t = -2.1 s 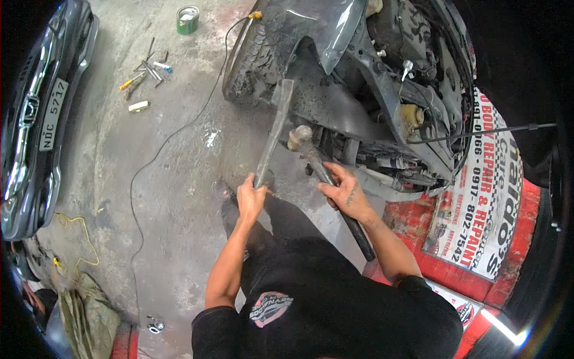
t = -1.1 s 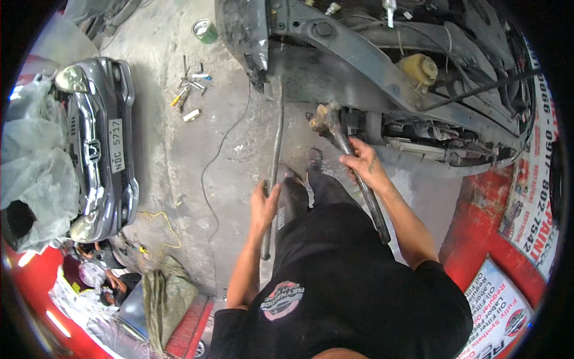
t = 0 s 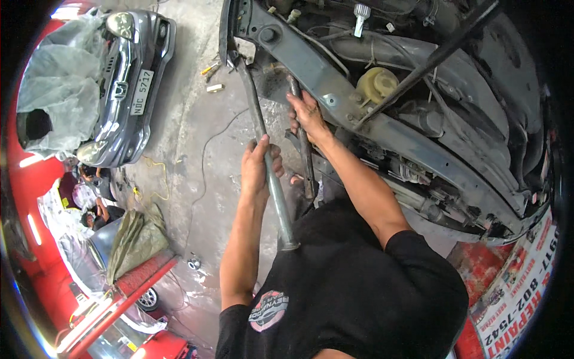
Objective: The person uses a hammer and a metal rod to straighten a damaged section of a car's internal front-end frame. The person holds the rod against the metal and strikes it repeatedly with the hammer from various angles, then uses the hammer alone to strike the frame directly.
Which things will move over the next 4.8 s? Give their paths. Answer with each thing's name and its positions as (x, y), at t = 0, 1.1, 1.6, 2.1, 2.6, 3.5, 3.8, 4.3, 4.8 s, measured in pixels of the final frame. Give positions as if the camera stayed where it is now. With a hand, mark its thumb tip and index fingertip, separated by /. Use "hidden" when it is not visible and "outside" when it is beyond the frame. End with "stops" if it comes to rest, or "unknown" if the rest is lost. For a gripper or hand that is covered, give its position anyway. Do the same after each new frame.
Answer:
ball-peen hammer with metal handle: (301, 127) (305, 108) (322, 118) (311, 115) (307, 108) (320, 100) (307, 110) (308, 107) (320, 107)
long flat-tipped metal rod: (266, 153) (289, 145) (291, 135) (289, 135) (290, 135) (286, 134) stops
left hand: (267, 133)/(268, 139) (285, 124)/(288, 131) (290, 123)/(293, 130) (297, 125)/(293, 130) (301, 131)/(296, 128) (296, 135)/(291, 129) stops
right hand: (288, 94)/(290, 96) (290, 80)/(292, 84) (307, 80)/(308, 88) (294, 102)/(299, 104) (290, 99)/(297, 97) (304, 83)/(309, 89) (289, 96)/(294, 96) (292, 94)/(293, 83) (301, 93)/(307, 88)

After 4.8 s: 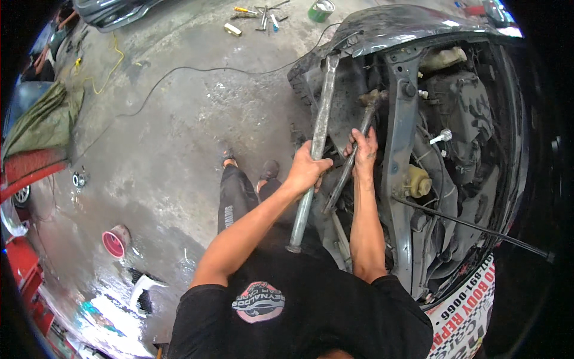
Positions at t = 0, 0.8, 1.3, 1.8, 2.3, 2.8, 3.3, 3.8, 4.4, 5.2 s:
ball-peen hammer with metal handle: (357, 148) (356, 145) (359, 155) (352, 154) (354, 156) (360, 159) (345, 144) (336, 107) (321, 138) (282, 87)
long flat-tipped metal rod: (317, 148) (326, 145) (325, 146) (325, 147) (325, 144) (321, 139) (309, 141) (304, 137) (266, 133) (117, 132)
left hand: (333, 157)/(325, 148) (338, 163)/(333, 152) (336, 162)/(332, 154) (336, 164)/(335, 154) (331, 164)/(329, 153) (319, 160)/(313, 154) (303, 162)/(301, 156) (300, 161)/(300, 155) (257, 159)/(259, 149) (115, 144)/(115, 139)
right hand: (355, 127)/(359, 126) (357, 118)/(354, 119) (363, 131)/(359, 135) (353, 130)/(348, 125) (350, 134)/(350, 128) (359, 137)/(359, 136) (337, 133)/(354, 118) (323, 98)/(334, 73) (315, 129)/(324, 118) (310, 70)/(307, 79)

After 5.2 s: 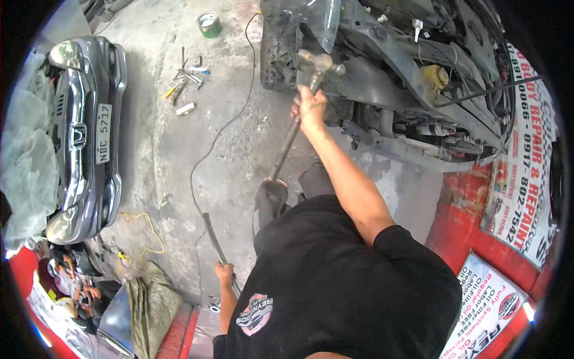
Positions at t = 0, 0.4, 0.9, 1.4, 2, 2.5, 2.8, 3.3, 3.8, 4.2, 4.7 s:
ball-peen hammer with metal handle: (300, 115) (308, 115) (311, 106) (305, 126) (271, 125) (280, 124) (281, 132) (228, 215) (189, 186) (195, 126) (276, 83)
long flat-tipped metal rod: (222, 256) (201, 222) (192, 193) (171, 142) (156, 141) (149, 151) (155, 132) (163, 107) (181, 65) (184, 68) (165, 75)
left hand: (230, 263)/(226, 261) (209, 227)/(206, 226) (193, 203)/(189, 195) (166, 153)/(167, 144) (149, 151)/(151, 140) (146, 161)/(148, 154) (148, 143)/(150, 135) (151, 113)/(156, 108) (168, 66)/(176, 61) (172, 68)/(181, 63) (153, 77)/(159, 70)
right hand: (301, 84)/(305, 90) (308, 82)/(312, 89) (314, 77)/(317, 84) (313, 100)/(321, 102) (255, 111)/(275, 105) (264, 110)/(279, 104) (273, 122)/(286, 121) (231, 200)/(232, 204) (196, 176)/(196, 181) (197, 114)/(204, 123) (265, 75)/(277, 81)

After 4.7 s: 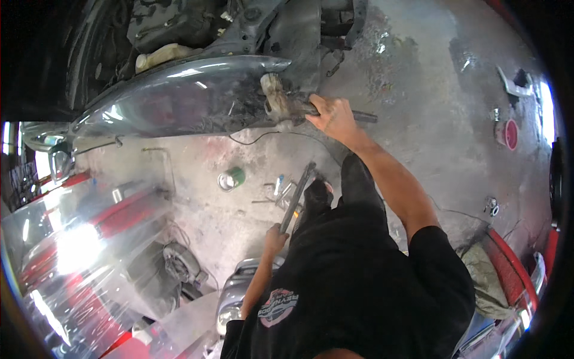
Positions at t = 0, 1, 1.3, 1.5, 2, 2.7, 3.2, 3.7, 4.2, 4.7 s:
ball-peen hammer with metal handle: (318, 110) (308, 135) (305, 119) (301, 112) (311, 115) (323, 103) (354, 107) (418, 145) (400, 130) (395, 110)
long flat-tipped metal rod: (287, 220) (273, 219) (274, 221) (276, 218) (280, 210) (294, 204) (307, 196) (319, 165) (312, 145) (320, 111)
left hand: (287, 232)/(281, 226) (272, 235)/(267, 230) (271, 235)/(267, 231) (273, 231)/(268, 227) (277, 224)/(272, 221) (293, 218)/(288, 217) (307, 213)/(300, 210) (323, 177)/(309, 175) (324, 145)/(321, 152) (339, 102)/(339, 106)
right hand: (310, 121)/(317, 109) (306, 135)/(309, 127) (306, 118)/(311, 111) (307, 119)/(309, 113) (309, 118)/(314, 109) (325, 108)/(324, 96) (350, 113)/(350, 101) (407, 139)/(413, 142) (389, 128)/(389, 117) (390, 110)/(386, 109)

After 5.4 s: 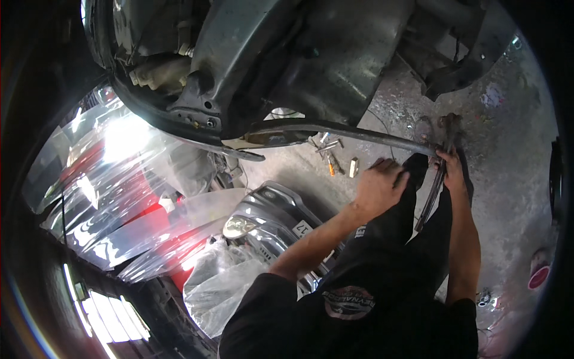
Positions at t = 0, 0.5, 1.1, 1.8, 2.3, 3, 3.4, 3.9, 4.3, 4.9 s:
ball-peen hammer with metal handle: (441, 171) (431, 162) (446, 172) (449, 183) (441, 164) (427, 155) (430, 148) (463, 174) (462, 173) (399, 130)
long flat-tipped metal rod: (350, 132) (334, 136) (332, 141) (341, 133) (339, 137) (333, 141) (333, 145) (342, 142) (351, 144) (351, 135)
left hand: (404, 174)/(401, 161) (385, 144)/(391, 133) (384, 143)/(387, 132) (383, 134)/(387, 119) (375, 137)/(382, 123) (372, 145)/(376, 131) (405, 139)/(398, 134) (395, 122)/(396, 132) (397, 127)/(402, 135) (393, 132)/(402, 141)
right hand: (438, 148)/(440, 140) (428, 141)/(426, 136) (442, 148)/(443, 150) (445, 157)/(444, 160) (437, 142)/(433, 138) (418, 131)/(419, 126) (418, 130)/(419, 122) (453, 175)/(454, 161) (451, 179)/(444, 159) (394, 139)/(387, 126)

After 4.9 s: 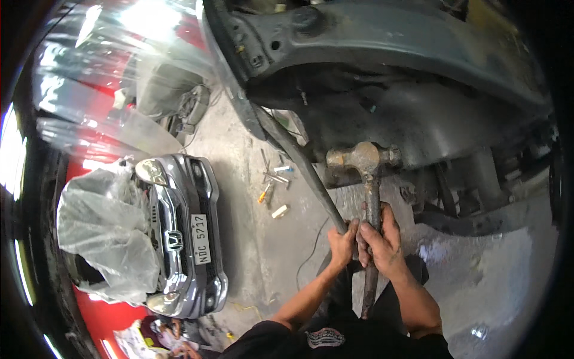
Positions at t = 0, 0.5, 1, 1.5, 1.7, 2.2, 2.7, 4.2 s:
ball-peen hammer with metal handle: (372, 220) (370, 191) (373, 193) (368, 205) (366, 203) (359, 200) (360, 206) (367, 202)
long flat-tipped metal rod: (318, 188) (319, 171) (319, 191) (316, 199) (311, 194) (310, 205) (307, 203) (299, 198)
left hand: (353, 217)/(354, 229) (354, 207)/(355, 214) (344, 202)/(340, 203) (335, 205)/(333, 209) (333, 204)/(330, 206) (335, 219)/(332, 220) (320, 221)/(320, 212) (314, 218)/(315, 218)
right hand: (363, 223)/(364, 209) (372, 183)/(365, 159) (369, 178)/(371, 137) (373, 170)/(364, 170) (369, 171)/(354, 172) (364, 162)/(342, 163) (362, 173)/(342, 170) (362, 176)/(350, 178)

